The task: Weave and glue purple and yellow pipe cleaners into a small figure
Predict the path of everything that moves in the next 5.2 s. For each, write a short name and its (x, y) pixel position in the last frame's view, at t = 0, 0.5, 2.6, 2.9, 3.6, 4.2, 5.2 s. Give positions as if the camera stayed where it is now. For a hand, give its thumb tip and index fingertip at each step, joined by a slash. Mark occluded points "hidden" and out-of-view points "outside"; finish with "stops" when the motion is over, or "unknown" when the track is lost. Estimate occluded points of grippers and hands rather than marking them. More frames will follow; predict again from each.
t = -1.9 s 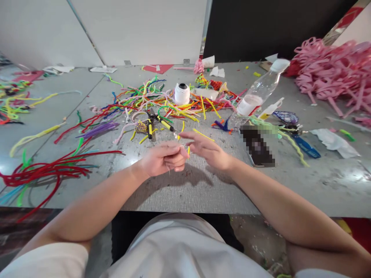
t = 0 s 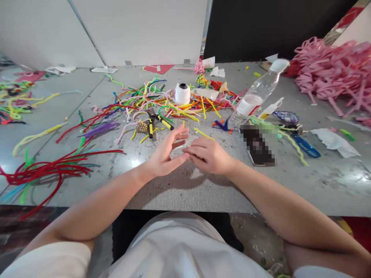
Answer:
clear plastic bag of white beads: (206, 93) (206, 93) hidden (205, 68) (186, 138) (189, 141) (188, 144)
left hand: (184, 152)/(188, 130) (189, 154)/(194, 139) (187, 157)/(185, 162) (185, 145)/(186, 145) (190, 145)/(187, 152) (195, 154)/(191, 161) (187, 160)/(184, 166)

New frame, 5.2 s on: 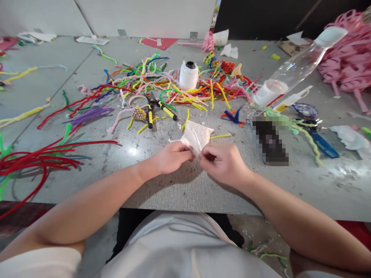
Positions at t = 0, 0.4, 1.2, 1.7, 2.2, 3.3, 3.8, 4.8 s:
clear plastic bag of white beads: (197, 139) (198, 138) (198, 139) (197, 135) (196, 134) (187, 130) stops
length of thin white thread: hidden hidden hidden hidden hidden (194, 158) (186, 163) (195, 159)
left hand: (193, 157)/(188, 163) (192, 155)/(186, 160) (197, 162)/(190, 168) (199, 162)/(194, 166) (196, 151)/(188, 157) (178, 124)/(166, 135) (196, 140)/(182, 155) (201, 169)/(215, 164)
right hand: (203, 157)/(206, 165) (214, 144)/(217, 153) (205, 150)/(203, 146) (204, 149)/(201, 153) (200, 141)/(200, 144) (199, 150)/(199, 153) (197, 158)/(198, 162) (198, 149)/(204, 163)

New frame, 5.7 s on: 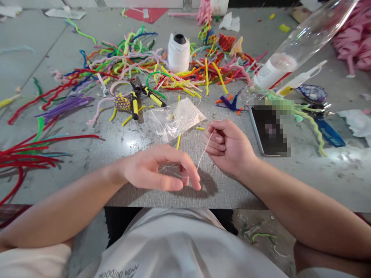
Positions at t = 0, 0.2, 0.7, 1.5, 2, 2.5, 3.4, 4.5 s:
length of thin white thread: (198, 165) (187, 170) (180, 170) (167, 175) (166, 174) (174, 171) (176, 173) (170, 176)
left hand: (185, 189)/(199, 188) (191, 164)/(192, 161) (195, 148)/(191, 146) (198, 142)/(182, 152) (191, 135)/(182, 148) (166, 114)/(183, 135) (194, 145)/(189, 146) (187, 158)/(191, 158)
right hand: (208, 125)/(213, 133) (205, 131)/(207, 139) (201, 124)/(192, 143) (169, 177)/(178, 175) (168, 172)/(178, 172) (185, 148)/(186, 159) (191, 143)/(195, 152) (211, 123)/(178, 146)

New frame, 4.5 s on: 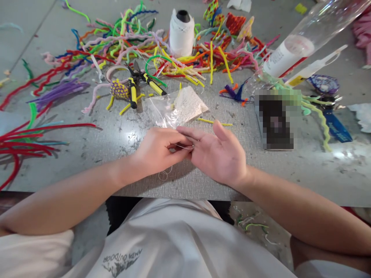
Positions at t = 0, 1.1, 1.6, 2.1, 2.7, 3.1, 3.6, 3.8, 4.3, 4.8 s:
length of thin white thread: (169, 167) (167, 166) (167, 167) (179, 151) (167, 164) (165, 164) (164, 167) (168, 143) (167, 144) (171, 152)
left hand: (188, 149)/(191, 149) (185, 139)/(183, 142) (188, 144)/(186, 145) (191, 152)/(189, 159) (188, 142)/(190, 141) (189, 138)/(193, 136) (191, 141)/(193, 140) (189, 141)/(189, 141) (187, 140)/(187, 143) (186, 144)/(190, 148)
right hand: (215, 111)/(178, 136) (186, 133)/(187, 143) (206, 109)/(186, 134) (214, 109)/(176, 140) (187, 137)/(188, 145) (189, 134)/(193, 140) (195, 132)/(196, 138) (194, 134)/(196, 140) (195, 140)/(196, 142) (192, 143)/(194, 142)

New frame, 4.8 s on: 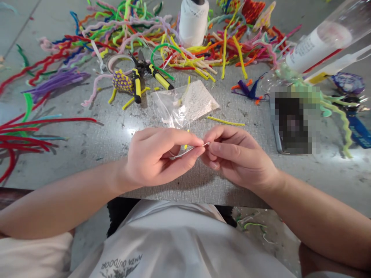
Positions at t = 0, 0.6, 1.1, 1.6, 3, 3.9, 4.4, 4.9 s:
left hand: (200, 146)/(204, 151) (200, 153)/(206, 160) (200, 152)/(204, 158) (201, 152)/(204, 156) (202, 155)/(201, 155) (201, 151)/(204, 151) (204, 152)/(205, 147) (204, 150)/(206, 148)
right hand: (208, 146)/(209, 145) (207, 149)/(207, 145) (208, 148)/(208, 144) (208, 150)/(208, 144) (203, 161)/(207, 150) (202, 156)/(211, 156) (205, 147)/(206, 153) (201, 153)/(211, 152)

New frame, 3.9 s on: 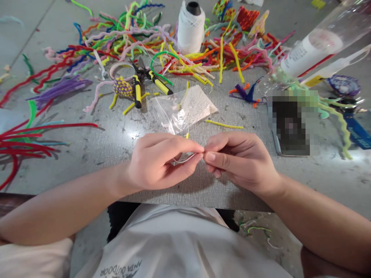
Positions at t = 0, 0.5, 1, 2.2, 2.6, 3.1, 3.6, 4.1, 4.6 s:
length of thin white thread: (184, 161) (184, 157) (187, 156) (218, 144) (203, 155) (215, 128) (222, 130) (199, 146) (197, 151)
left hand: (200, 155)/(202, 155) (203, 155)/(204, 151) (203, 154)/(205, 152) (187, 160)/(192, 153) (204, 146)/(206, 144) (198, 132)/(198, 138) (195, 133)/(190, 146) (206, 163)/(198, 149) (204, 157)/(198, 157)
right hand: (201, 160)/(209, 160) (203, 152)/(205, 157) (199, 157)/(209, 156) (225, 143)/(232, 147) (211, 147)/(217, 151) (313, 72)/(329, 87) (298, 81)/(315, 93) (209, 147)/(215, 151) (208, 150)/(214, 156)

